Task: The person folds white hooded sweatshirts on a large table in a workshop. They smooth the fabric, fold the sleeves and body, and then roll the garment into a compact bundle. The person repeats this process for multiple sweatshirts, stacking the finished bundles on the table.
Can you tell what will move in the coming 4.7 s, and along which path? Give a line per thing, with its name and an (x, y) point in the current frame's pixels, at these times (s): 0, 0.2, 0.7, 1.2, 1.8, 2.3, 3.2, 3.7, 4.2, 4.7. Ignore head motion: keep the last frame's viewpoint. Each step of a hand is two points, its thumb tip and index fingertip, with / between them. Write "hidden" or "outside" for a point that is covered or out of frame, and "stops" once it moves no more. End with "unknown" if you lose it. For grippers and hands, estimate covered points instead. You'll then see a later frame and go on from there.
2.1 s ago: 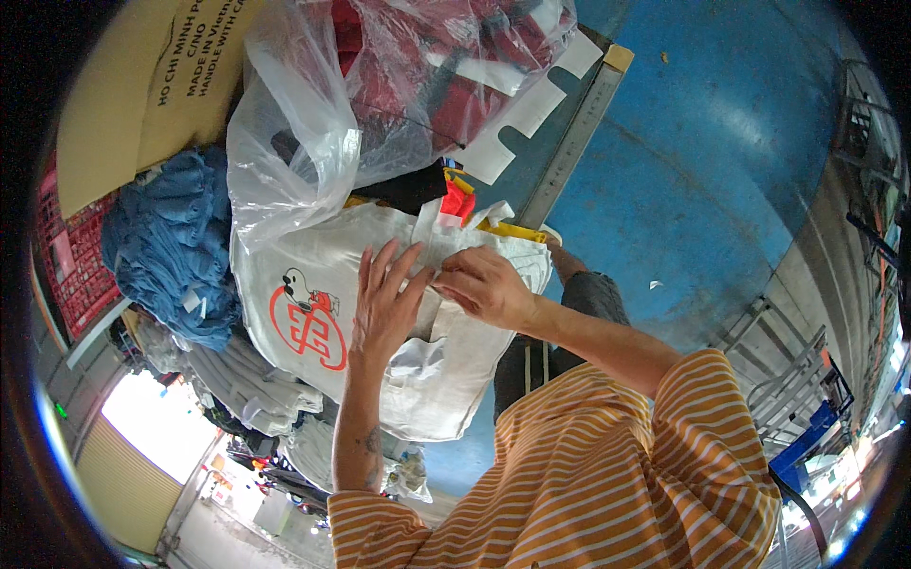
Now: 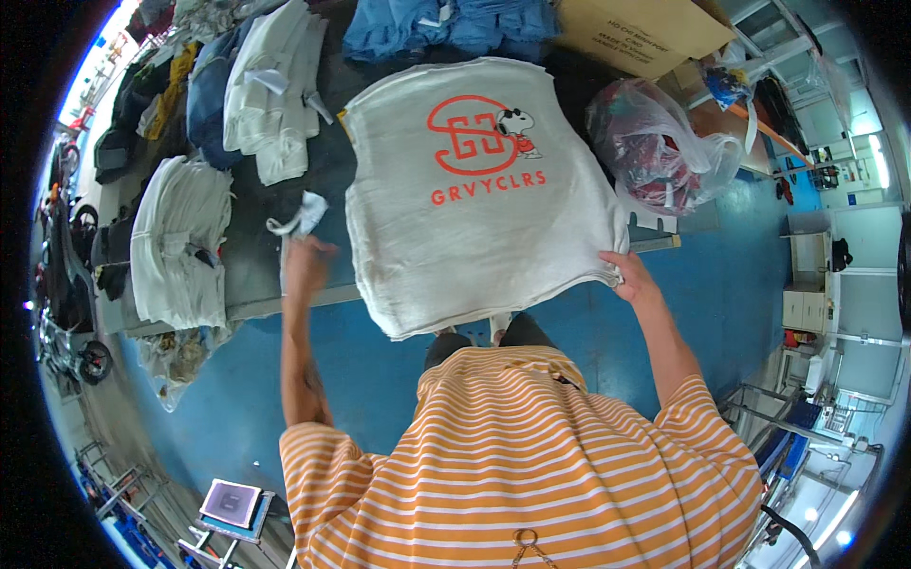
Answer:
white printed sweatshirt panels: (481, 199) (483, 201) (495, 202) (496, 185) (474, 171) (467, 173) (476, 168) (474, 173) (470, 176) (480, 176)
left hand: (329, 250)/(328, 236) (481, 320)/(514, 334) (380, 312)/(380, 304) (354, 286)/(353, 276) (371, 258)/(376, 262) (372, 270)/(376, 270) (372, 266)/(377, 267) (367, 268)/(373, 269) (365, 270)/(371, 270) (362, 261)/(368, 264)
right hand: (602, 254)/(597, 244) (607, 245)/(599, 235) (611, 265)/(606, 258) (628, 237)/(629, 221) (513, 199)/(512, 180) (396, 283)/(377, 254) (390, 235)/(382, 210) (403, 214)/(387, 191) (494, 171)/(479, 148) (567, 123)/(578, 110)

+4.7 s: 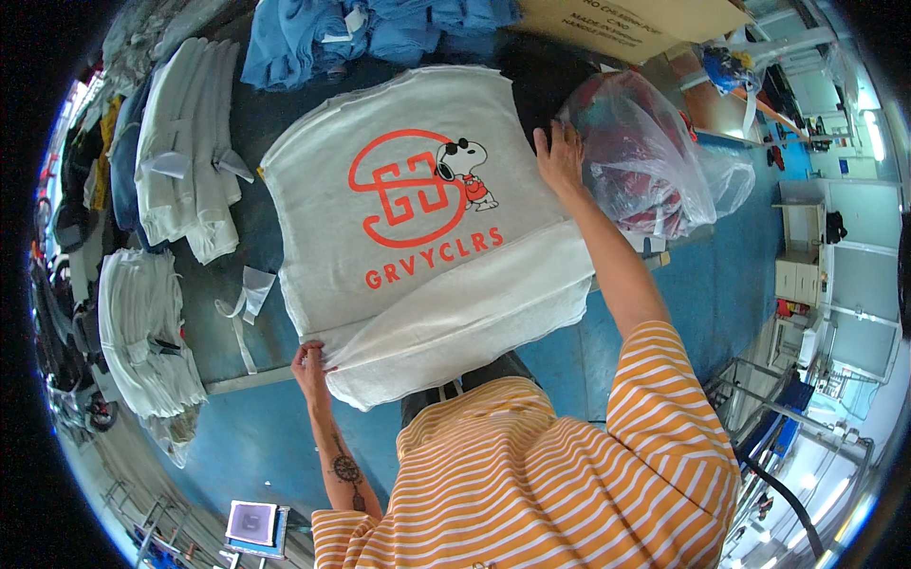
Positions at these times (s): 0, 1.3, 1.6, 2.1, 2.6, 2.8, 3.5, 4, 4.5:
white printed sweatshirt panels: (424, 220) (416, 240) (408, 229) (399, 216) (411, 198) (405, 205) (406, 190) (411, 196) (427, 233)
left hand: (312, 348)/(319, 348) (331, 362)/(322, 356) (304, 331)/(291, 337) (299, 370)/(327, 336) (261, 200)/(288, 198) (283, 169)/(291, 169) (252, 173)/(246, 173) (271, 170)/(261, 167) (292, 285)/(306, 265)
right hand: (523, 143)/(536, 123) (572, 271)/(575, 258) (521, 250)/(532, 221) (385, 349)/(352, 321) (381, 342)/(354, 314) (392, 175)/(381, 143) (434, 126)/(422, 109) (474, 88)/(483, 83) (537, 203)/(515, 191)

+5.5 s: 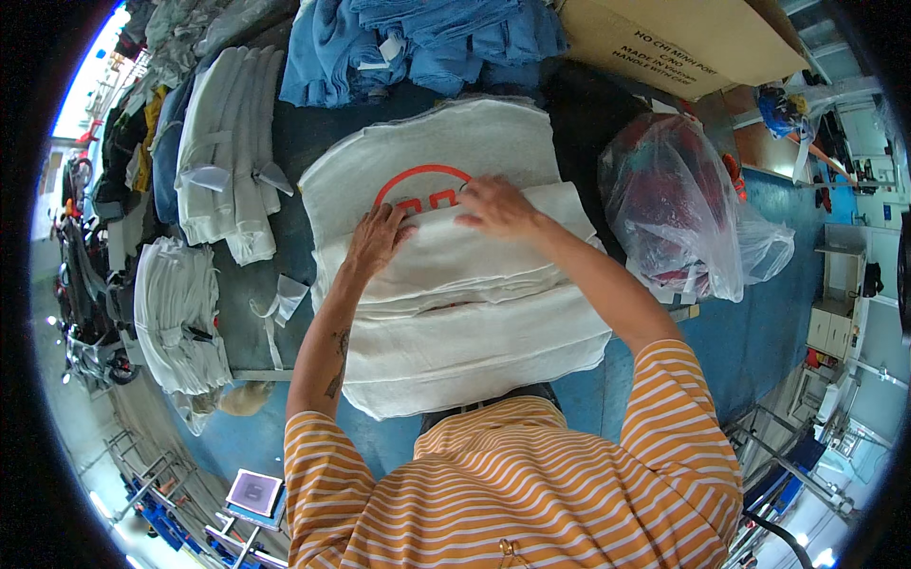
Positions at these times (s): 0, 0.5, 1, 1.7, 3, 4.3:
white printed sweatshirt panels: (458, 273) (460, 279) (462, 328) (459, 346) (231, 320) (260, 329)
white fabric tie with tag: (279, 303) (279, 303) (279, 303) (279, 303) (247, 352) (282, 316)
left hand: (415, 230)/(399, 212) (353, 268)/(348, 242) (386, 398)/(385, 382) (378, 403)/(383, 367) (257, 348)/(257, 344) (243, 371)/(243, 370)
right hand: (465, 218)/(471, 199) (539, 218)/(528, 197) (569, 373)/(561, 358) (517, 362)/(492, 348) (232, 359)/(240, 340) (290, 294)/(298, 294)

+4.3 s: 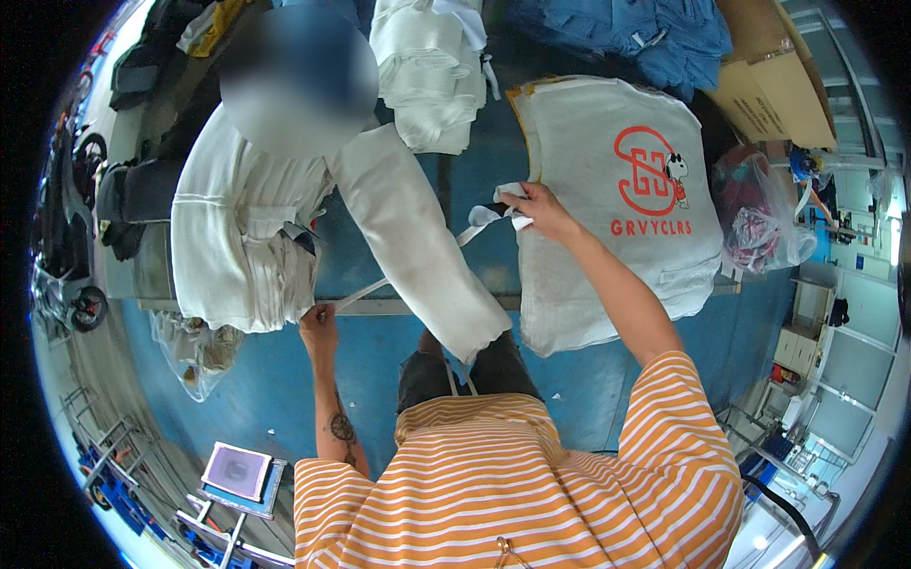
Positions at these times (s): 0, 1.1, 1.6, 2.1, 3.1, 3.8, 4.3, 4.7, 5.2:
white printed sweatshirt panels: (417, 242) (417, 242) (417, 242) (417, 242) (417, 242) (417, 242) (417, 242) (419, 245) (429, 268)
white fabric tie with tag: (477, 223) (425, 230) (395, 261) (384, 258) (424, 241) (416, 262) (412, 266) (424, 243) (424, 243)
left hand: (335, 304)/(331, 304) (429, 268)/(424, 239) (387, 247)/(414, 240) (397, 256)/(396, 257) (422, 250)/(421, 237) (413, 262)/(416, 253) (409, 259)/(409, 246) (390, 265)/(372, 254) (371, 243)/(394, 237)
right hand: (503, 198)/(502, 203) (422, 209)/(430, 204) (421, 265)/(416, 256) (408, 243)/(400, 240) (450, 247)/(460, 247) (426, 271)/(433, 266) (416, 240)/(412, 235) (443, 247)/(459, 225) (480, 341)/(466, 298)

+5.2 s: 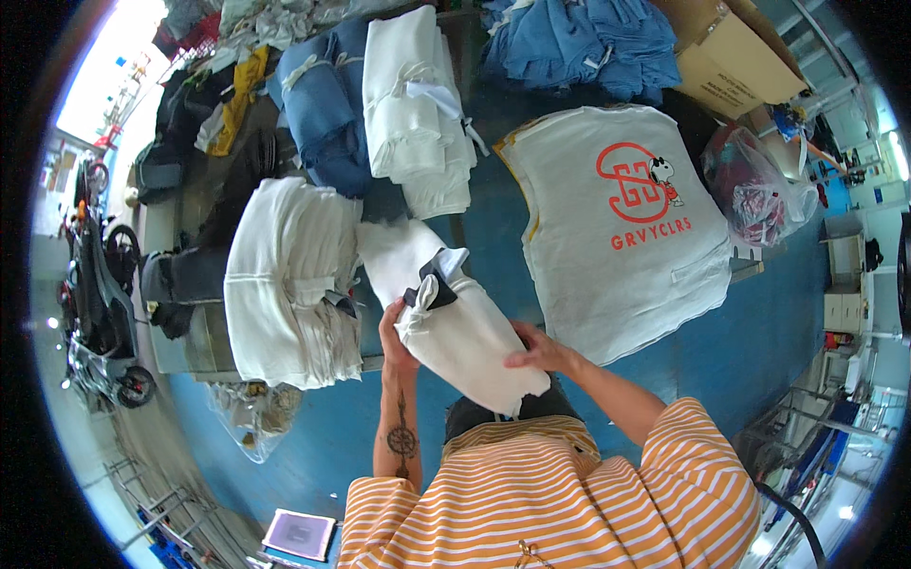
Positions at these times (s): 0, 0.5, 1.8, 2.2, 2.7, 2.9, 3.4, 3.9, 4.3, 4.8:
white printed sweatshirt panels: (448, 313) (357, 77) hidden hidden hidden hidden hidden hidden hidden hidden
white fabric tie with tag: hidden hidden (690, 266) (676, 263) (699, 253) (709, 244) (707, 251) (716, 263) (725, 265) (698, 282)
left hand: (396, 301)/(415, 293) (232, 4)/outside (532, 258)/(517, 220) (633, 328)/(635, 296) (654, 313)/(646, 289) (689, 297)/(688, 275) (721, 253)/(717, 248) (712, 257)/(711, 262) (722, 254)/(718, 255) (693, 268)/(692, 269)
right hand: (504, 367)/(487, 334) (421, 214)/(434, 141) (676, 353)/(669, 349) (719, 235)/(718, 227) (732, 226)/(729, 220) (742, 214)/(738, 212) (723, 209)/(712, 217) (726, 257)/(724, 259) (739, 255)/(733, 253) (705, 290)/(695, 292)

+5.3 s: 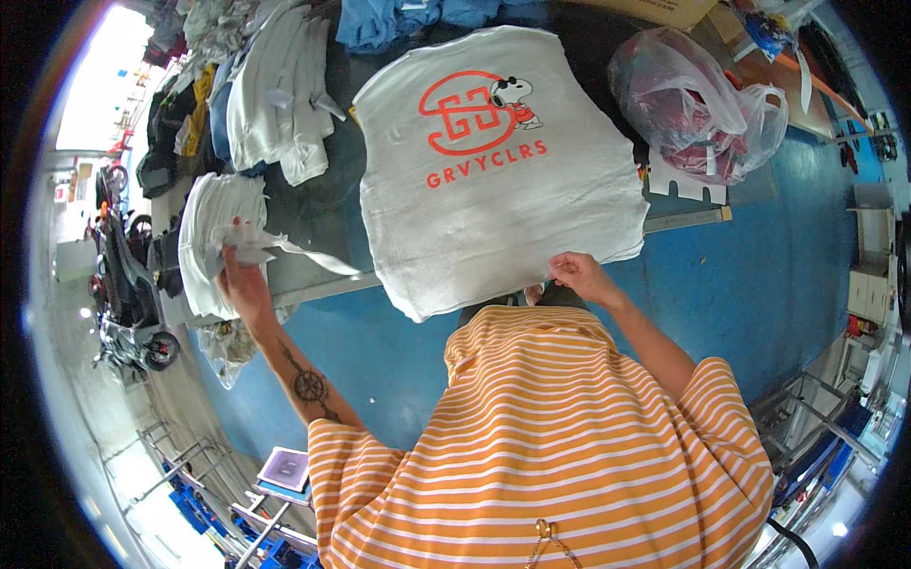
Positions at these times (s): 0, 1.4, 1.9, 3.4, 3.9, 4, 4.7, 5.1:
white printed sweatshirt panels: (491, 174) (552, 165) (560, 165) (498, 169) (491, 160) (490, 155) (481, 152) (474, 147)
white fabric tie with tag: (263, 245) hidden hidden (340, 242) stops
left hand: (231, 250)/(230, 228) (607, 176)/(630, 171) (595, 188)/(613, 189) (368, 281)/(362, 270) (357, 217)/(352, 219) (420, 215)/(400, 193) (408, 275)/(403, 245) (359, 231)/(376, 222)
right hand: (552, 270)/(549, 265) (611, 217)/(625, 192) (612, 230)/(618, 219) (669, 200)/(669, 184) (638, 139)/(639, 136) (590, 156)/(595, 131) (464, 268)/(438, 225) (438, 251)/(408, 219)

